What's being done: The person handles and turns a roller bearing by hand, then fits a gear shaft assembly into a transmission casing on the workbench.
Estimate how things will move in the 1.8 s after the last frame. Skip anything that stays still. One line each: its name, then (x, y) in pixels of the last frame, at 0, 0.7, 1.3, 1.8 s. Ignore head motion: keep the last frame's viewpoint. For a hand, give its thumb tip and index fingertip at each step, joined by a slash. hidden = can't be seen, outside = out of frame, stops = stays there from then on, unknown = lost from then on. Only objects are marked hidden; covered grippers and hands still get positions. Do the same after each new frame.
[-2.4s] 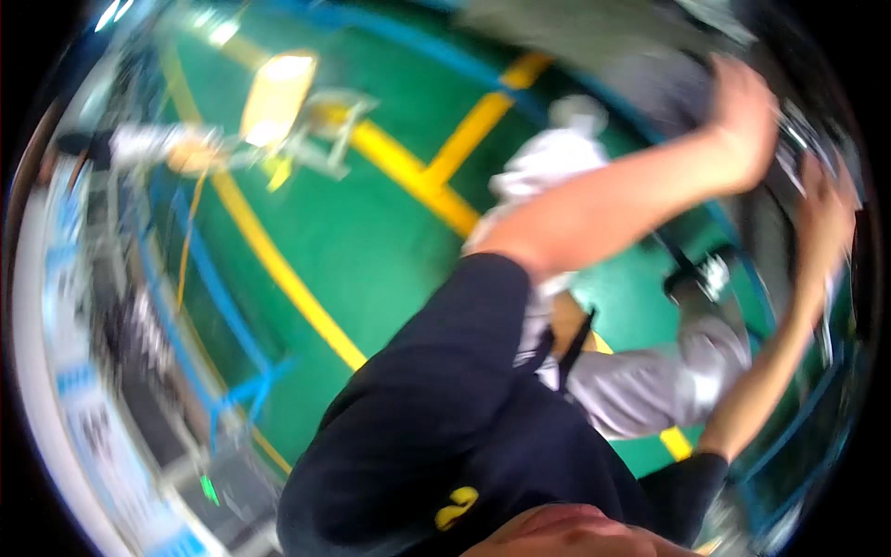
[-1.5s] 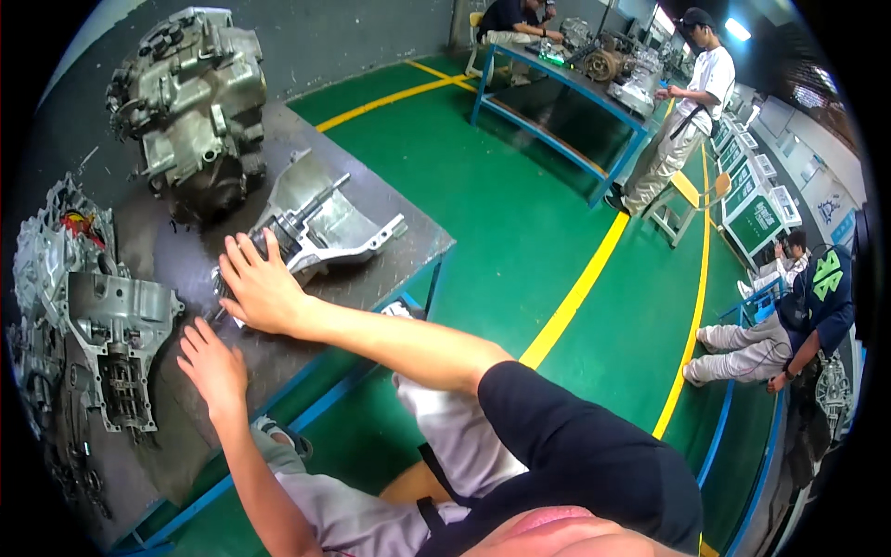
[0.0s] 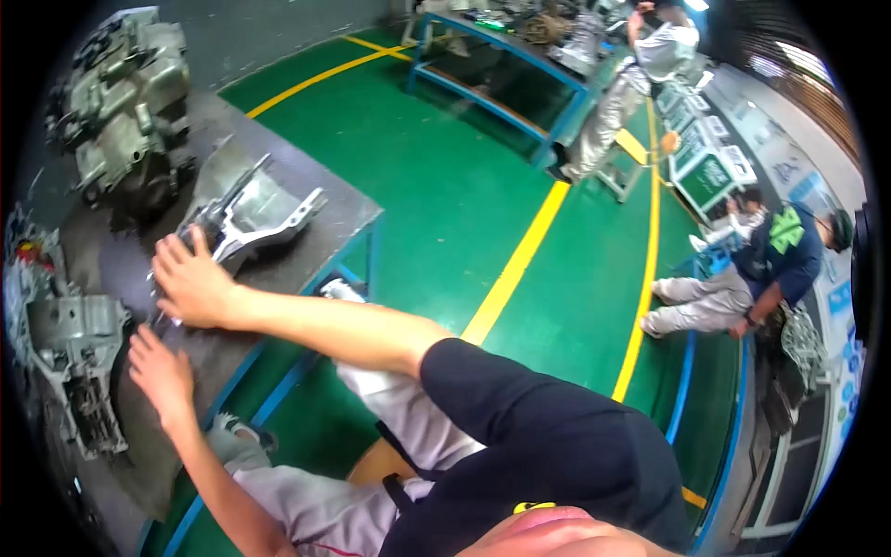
left hand: (178, 354)/(143, 328) (138, 327)/(135, 328) (148, 321)/(155, 337) (161, 328)/(151, 325)
right hand: (166, 308)/(161, 264) (178, 319)/(173, 290) (181, 302)/(176, 272) (180, 294)/(167, 256)

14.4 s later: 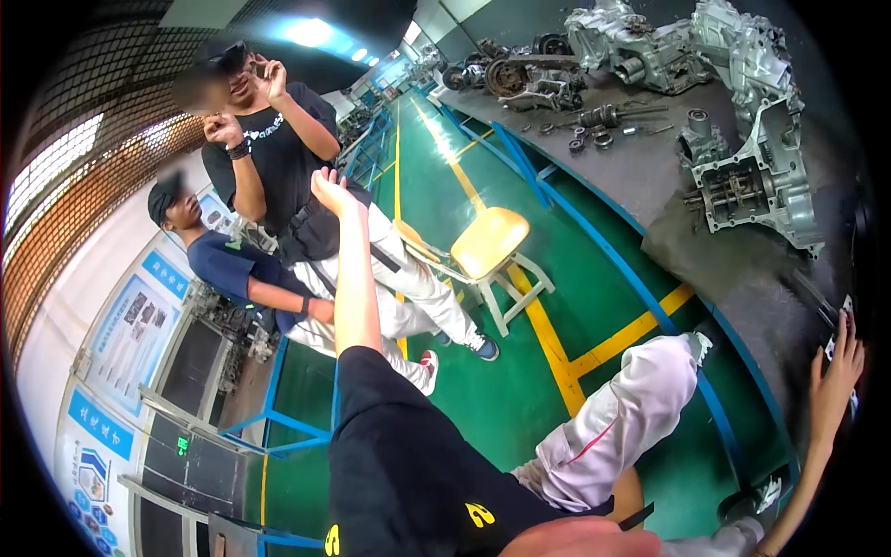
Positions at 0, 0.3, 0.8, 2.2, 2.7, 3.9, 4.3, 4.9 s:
small metal needle roller bearing: hidden hidden hidden (826, 324) (830, 338) (824, 342) stops
left hand: (317, 173)/(316, 171) (297, 150)/(295, 148) (297, 90)/(256, 99) (818, 317)/(824, 325) (820, 332)/(828, 338) (813, 339)/(821, 336) (813, 352)/(820, 336) (810, 355)/(821, 317)
right hand: (837, 349)/(848, 313) (828, 355)/(842, 315) (812, 357)/(830, 317) (818, 359)/(839, 327) (823, 360)/(837, 333) (817, 360)/(833, 335) (821, 360)/(839, 336) (824, 357)/(828, 335)

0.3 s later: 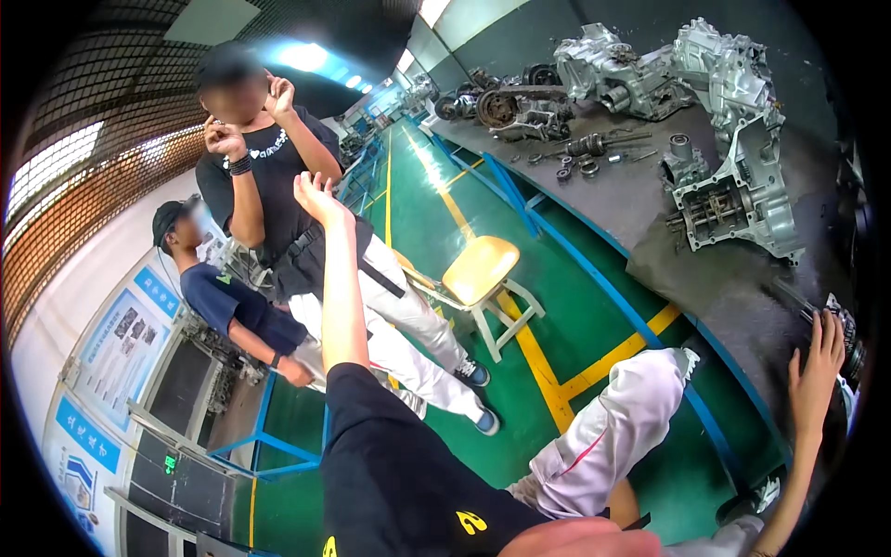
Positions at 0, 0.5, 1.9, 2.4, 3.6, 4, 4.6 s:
left hand: (302, 175)/(299, 173) (307, 117)/(267, 122) (799, 317)/(805, 324) (801, 331)/(811, 335) (795, 338)/(803, 335) (796, 349)/(802, 334) (793, 352)/(802, 316)
right hand: (814, 353)/(825, 313) (798, 357)/(813, 317) (802, 356)/(821, 323) (807, 355)/(819, 328) (801, 357)/(815, 332) (805, 356)/(821, 331) (807, 352)/(811, 332)

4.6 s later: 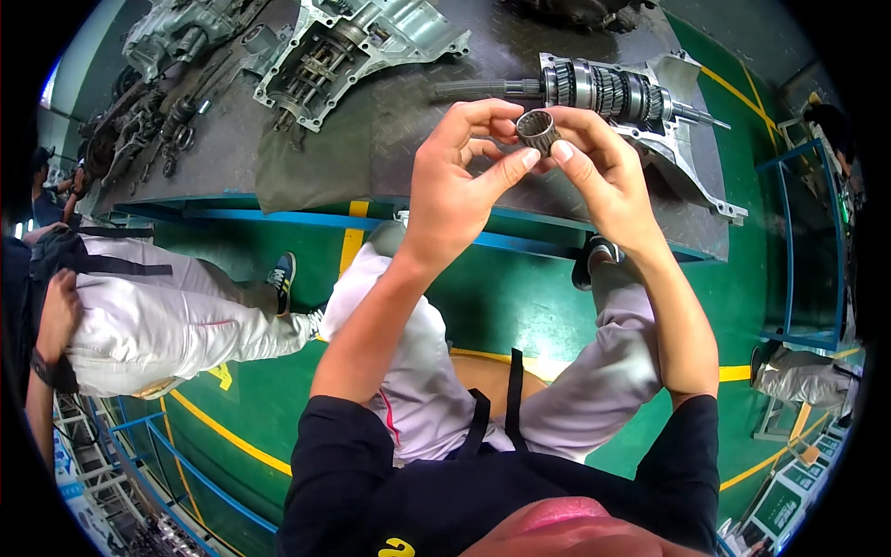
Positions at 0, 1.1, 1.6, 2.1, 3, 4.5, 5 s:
small metal needle roller bearing: (536, 130) (557, 119) (528, 135) hidden hidden hidden hidden
left hand: (530, 158)/(513, 110) (567, 153)/(539, 124) (564, 163)/(539, 124) (438, 129)/(456, 114) (413, 139)/(440, 133) (475, 130)/(471, 136) unknown
right hand: (556, 148)/(543, 118) (577, 125)/(562, 100) (555, 134)/(534, 120) (426, 154)/(415, 136) (397, 172)/(392, 143) (468, 138)/(466, 117) unknown

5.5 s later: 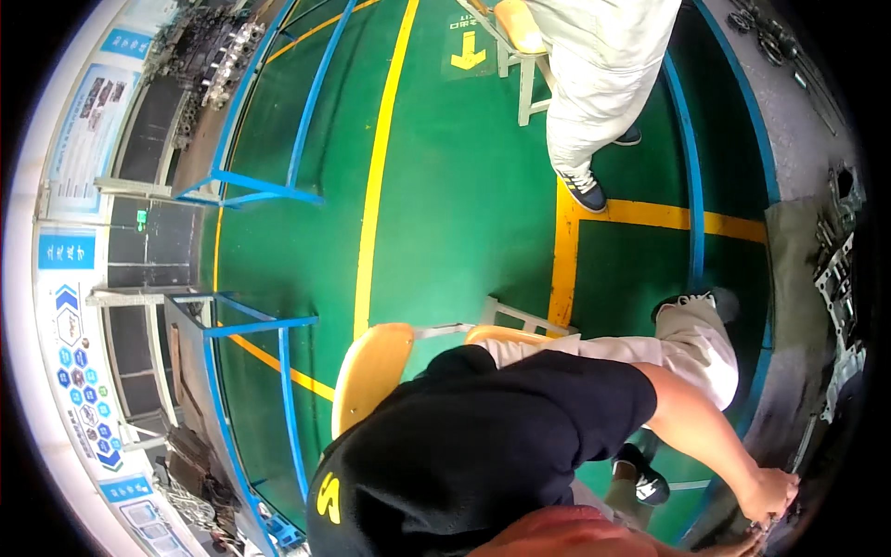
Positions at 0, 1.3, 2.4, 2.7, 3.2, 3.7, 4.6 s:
left hand: (757, 540)/(765, 530) (749, 543)/(755, 530) (746, 519)/(753, 513) (746, 521)/(755, 516) (751, 517)/(757, 508) (750, 518)/(761, 511) (749, 521)/(753, 513)
right hand: (761, 530)/(762, 529) (761, 533)/(765, 531) (739, 524)/(748, 517) (737, 529)/(745, 523) (741, 515)/(755, 523) (741, 525)/(755, 524) (741, 524)/(756, 521)

